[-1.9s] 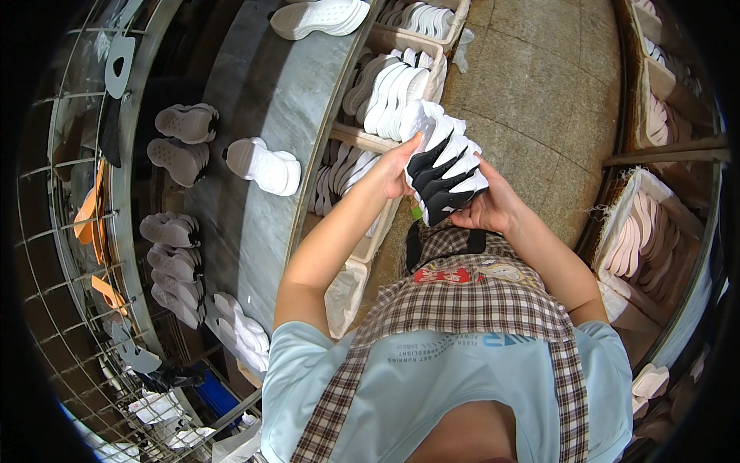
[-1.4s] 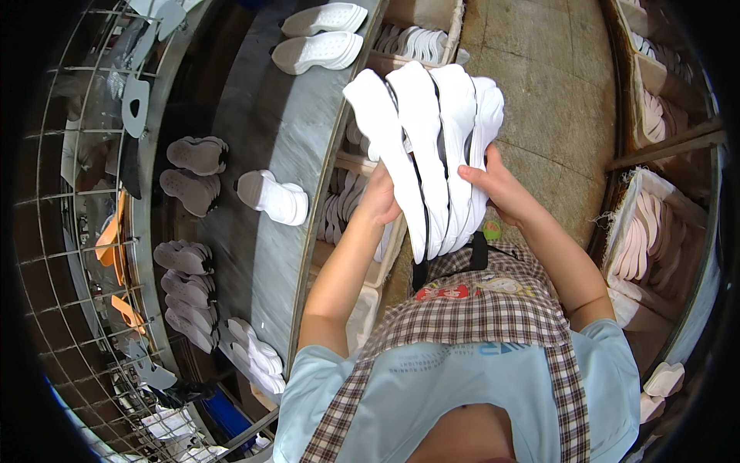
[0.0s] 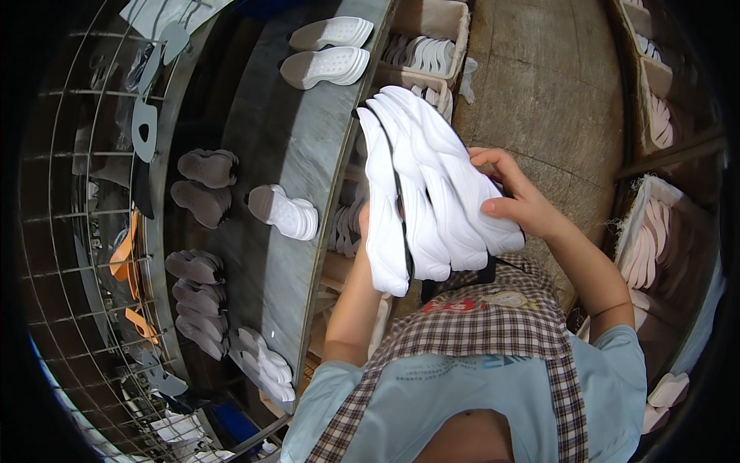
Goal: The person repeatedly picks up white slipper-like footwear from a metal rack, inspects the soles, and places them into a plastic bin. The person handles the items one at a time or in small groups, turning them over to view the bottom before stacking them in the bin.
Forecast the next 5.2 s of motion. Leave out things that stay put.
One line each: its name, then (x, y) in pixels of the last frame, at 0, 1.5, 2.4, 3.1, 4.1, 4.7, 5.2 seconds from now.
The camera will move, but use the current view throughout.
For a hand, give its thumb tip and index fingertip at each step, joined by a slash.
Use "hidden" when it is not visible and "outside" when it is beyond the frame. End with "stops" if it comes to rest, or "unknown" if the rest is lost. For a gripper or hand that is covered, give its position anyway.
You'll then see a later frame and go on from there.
stack of white and black soles: (430, 191) (421, 197) (422, 203) (440, 210) (491, 305) (318, 209) (314, 198)
small stack of white soles: (283, 212) (283, 212) (283, 212) (306, 206) (466, 288) (314, 210) (306, 194)
left hand: (381, 190)/(407, 177) (368, 190)/(384, 178) (396, 190)/(379, 171) (349, 239)/(322, 227) (432, 300)/(445, 279) (316, 231)/(297, 228) (308, 222)/(301, 212)
right hand: (484, 210)/(470, 158) (494, 199)/(456, 180) (471, 198)/(446, 180) (442, 199)/(437, 189) (473, 277)/(460, 283) (409, 222)/(407, 213) (406, 223)/(408, 215)

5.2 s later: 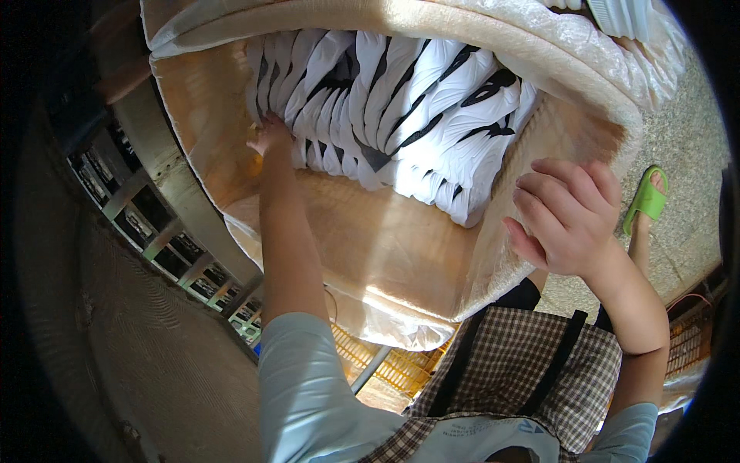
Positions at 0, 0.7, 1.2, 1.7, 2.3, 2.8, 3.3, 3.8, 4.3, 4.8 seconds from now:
stack of white and black soles: (49, 231) (49, 231) (63, 214) (76, 264) hidden hidden hidden hidden hidden hidden
right hand: (517, 216)/(530, 196) (616, 334)/(622, 322) (682, 372)/(685, 364) unknown

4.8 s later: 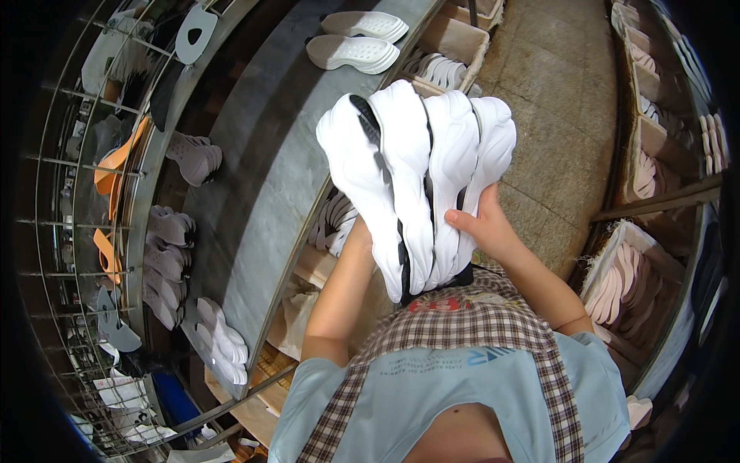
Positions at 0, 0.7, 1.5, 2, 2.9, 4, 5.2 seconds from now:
stack of white and black soles: (414, 185) (439, 205) (402, 195) (378, 212) (381, 202) (293, 192) (282, 180)
stack of white and black soles: (194, 157) (194, 157) (194, 157) (194, 157) (194, 157) (194, 157) (213, 204)
left hand: (393, 168)/(415, 158) (387, 197)/(412, 186) (335, 202)/(366, 179) (320, 211)/(361, 176) (324, 207)/(340, 170) (269, 184)/(267, 171) (225, 237)/(231, 232)
right hand: (447, 213)/(473, 162) (481, 167)/(468, 137) (518, 176)/(455, 151) (480, 199)/(428, 190) (476, 212)/(431, 206) (344, 166)/(331, 177) (361, 265)/(358, 258)

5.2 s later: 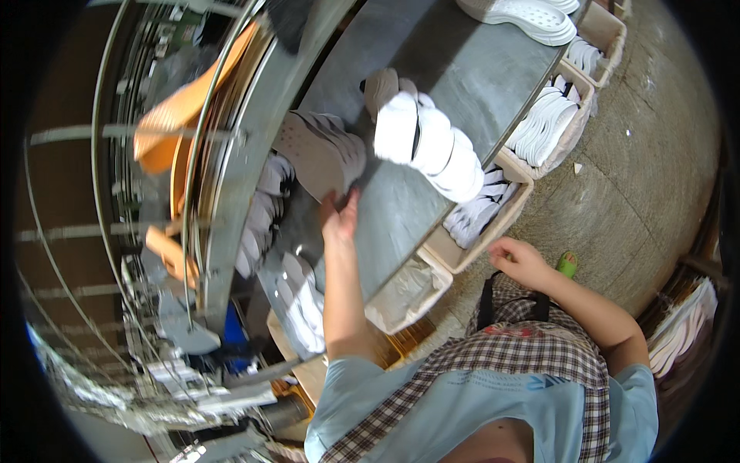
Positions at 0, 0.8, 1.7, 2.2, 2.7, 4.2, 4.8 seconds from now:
stack of white and black soles: (320, 154) (372, 332) (437, 369) (466, 404) (471, 396) (440, 406) (449, 381)
left hand: (330, 193)/(337, 187) (375, 327)/(362, 298) (459, 312)/(471, 317) (457, 361)/(472, 327) (446, 353)/(453, 315) (412, 365)/(454, 355) (435, 335)/(453, 327)
right hand: (493, 262)/(490, 252) (424, 309)/(422, 280) (497, 352)/(479, 348) (498, 388)/(509, 359) (479, 407)/(513, 370) (500, 407)/(494, 356) (506, 392)/(495, 348)

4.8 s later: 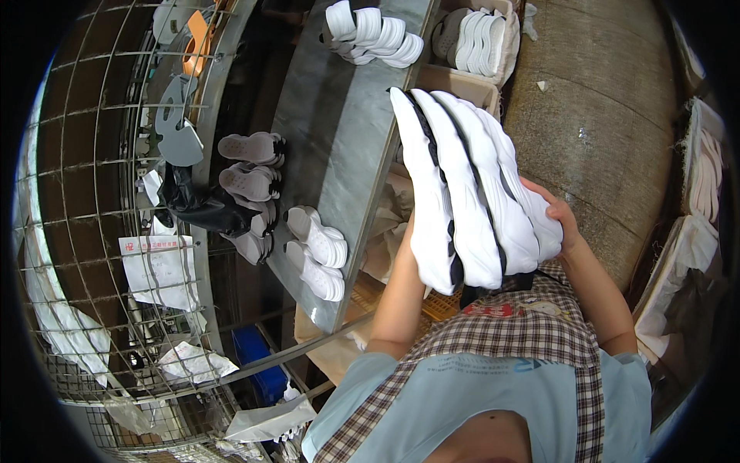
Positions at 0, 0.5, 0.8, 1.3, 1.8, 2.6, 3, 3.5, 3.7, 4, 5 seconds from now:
stack of white and black soles: (474, 191) (480, 176) (470, 176) (447, 174) (382, 105) (351, 87) stops
stack of white and black soles: hidden hidden hidden hidden hidden hidden (261, 221) (261, 221) (261, 221) (261, 230) (260, 272)
left hand: (439, 169)/(459, 170) (397, 185)/(429, 151) (386, 187)/(418, 154) (405, 182)/(405, 156) (350, 122)/(354, 109) (305, 130)/(294, 121) (302, 287)/(294, 287) (355, 246)/(342, 244) (361, 244)/(345, 239) (278, 249)/(275, 251) (279, 285)/(282, 279)
right hand: (556, 209)/(516, 178) (573, 190)/(528, 176) (574, 184)/(525, 169) (526, 175)/(488, 169) (447, 93)/(428, 97) (467, 71)/(462, 78) (516, 188)/(515, 192) (502, 174)/(505, 175) (502, 181)/(506, 181) (502, 186)/(502, 188) (494, 237)/(493, 236)

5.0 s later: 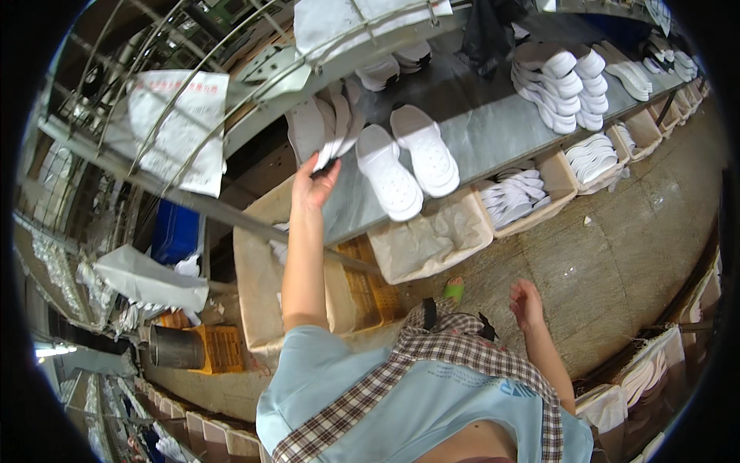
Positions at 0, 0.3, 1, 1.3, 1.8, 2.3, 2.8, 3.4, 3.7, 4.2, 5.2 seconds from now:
stack of white and black soles: (324, 125) (371, 222) (432, 302) (427, 310) (429, 332) (436, 335) (436, 313) (440, 294) (444, 338) (430, 323) (443, 330)
left hand: (314, 155)/(318, 153) (342, 296)/(345, 271) (402, 291)/(413, 279) (400, 284)/(416, 278) (427, 304)/(445, 312) (432, 307)/(449, 320) (423, 294)/(446, 291) (411, 274)/(434, 271) (397, 315)/(423, 311) (401, 288)/(426, 289) (399, 296)/(422, 301)
right hand: (523, 282)/(520, 281) (474, 261)/(460, 249) (463, 309)/(451, 292) (455, 313)/(444, 299) (470, 321)/(442, 325) (476, 327)/(447, 330) (472, 345)/(483, 311) (463, 342)/(482, 305) (494, 320)/(488, 294) (468, 354)/(472, 310) (490, 350)/(470, 311)

